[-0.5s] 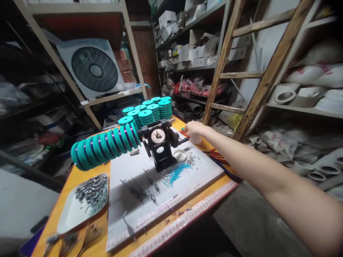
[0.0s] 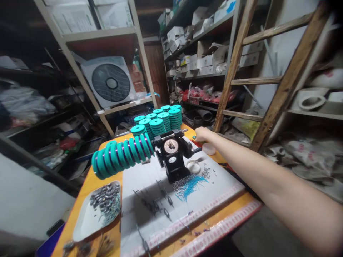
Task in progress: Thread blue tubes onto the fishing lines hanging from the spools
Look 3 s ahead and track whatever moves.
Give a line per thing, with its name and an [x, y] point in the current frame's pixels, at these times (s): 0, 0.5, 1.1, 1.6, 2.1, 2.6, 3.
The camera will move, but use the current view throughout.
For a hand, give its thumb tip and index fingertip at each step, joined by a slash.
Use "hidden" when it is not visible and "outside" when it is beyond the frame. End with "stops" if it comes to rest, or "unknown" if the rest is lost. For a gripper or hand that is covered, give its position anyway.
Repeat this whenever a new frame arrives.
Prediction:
lighter with green button: hidden [216, 210] outside outside outside outside outside
purple fishing line with sinker: hidden [148, 245] [148, 246] [149, 246] [149, 245] [148, 248] [156, 248]
right hand: [193, 138]/[195, 135] [213, 199]/[202, 215] outside outside outside outside outside

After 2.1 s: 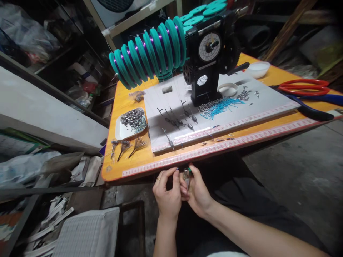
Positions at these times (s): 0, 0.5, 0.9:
lighter with green button: [187, 176] [190, 178] [201, 175]
purple fishing line with sinker: [171, 145] [171, 145] [179, 142]
left hand: [176, 172]/[178, 171] [179, 175]/[183, 172] [191, 171]/[199, 170]
right hand: [188, 163]/[186, 187] [190, 163]/[189, 187] [204, 160]/[199, 187]

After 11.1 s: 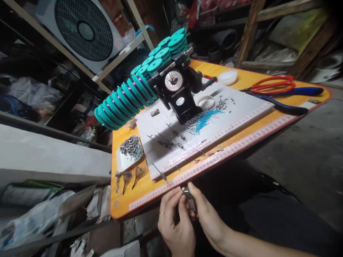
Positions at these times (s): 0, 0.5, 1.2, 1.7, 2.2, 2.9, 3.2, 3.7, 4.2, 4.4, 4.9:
lighter with green button: [189, 197] [189, 197] [192, 200] [192, 204] [192, 200] [190, 201] [190, 200] [190, 200] [194, 201] [198, 199] [200, 208]
purple fishing line with sinker: [164, 176] [164, 177] [164, 177] [165, 179] [165, 178] [164, 178] [164, 178] [164, 178] [162, 176] [171, 173] [172, 179]
left hand: [179, 198]/[183, 194] [180, 199]/[184, 194] [179, 203]/[182, 199] [179, 208]/[183, 202] [179, 204]/[185, 199] [180, 203]/[184, 198] [180, 203]/[184, 197] [181, 203]/[185, 197] [176, 208]/[179, 204] [178, 213]/[181, 211] [182, 219]/[187, 224]
right hand: [188, 182]/[185, 200] [187, 182]/[186, 200] [194, 183]/[187, 207] [194, 186]/[188, 208] [190, 184]/[188, 205] [188, 185]/[189, 208] [188, 185]/[189, 209] [188, 185]/[190, 209] [194, 186]/[192, 212] [186, 202]/[183, 205] [184, 214]/[179, 216]

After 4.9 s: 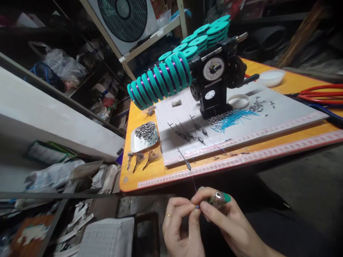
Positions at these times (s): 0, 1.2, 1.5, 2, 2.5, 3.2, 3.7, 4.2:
lighter with green button: [219, 200] [221, 188] [220, 189] [219, 195] [229, 193] [219, 190] stops
purple fishing line with sinker: [189, 168] [181, 167] [187, 163] [191, 160] [193, 162] [192, 159] [189, 160] [185, 163]
left hand: [195, 206]/[200, 211] [199, 197]/[207, 205] [196, 197]/[205, 204] [196, 197]/[204, 193] [206, 195]/[217, 192] [202, 190]/[213, 185] stops
right hand: [201, 202]/[193, 202] [214, 183]/[207, 194] [216, 183]/[206, 194] [218, 175]/[216, 206] [230, 173]/[226, 206] [216, 173]/[216, 201] [214, 174]/[216, 203] [215, 174]/[217, 205]

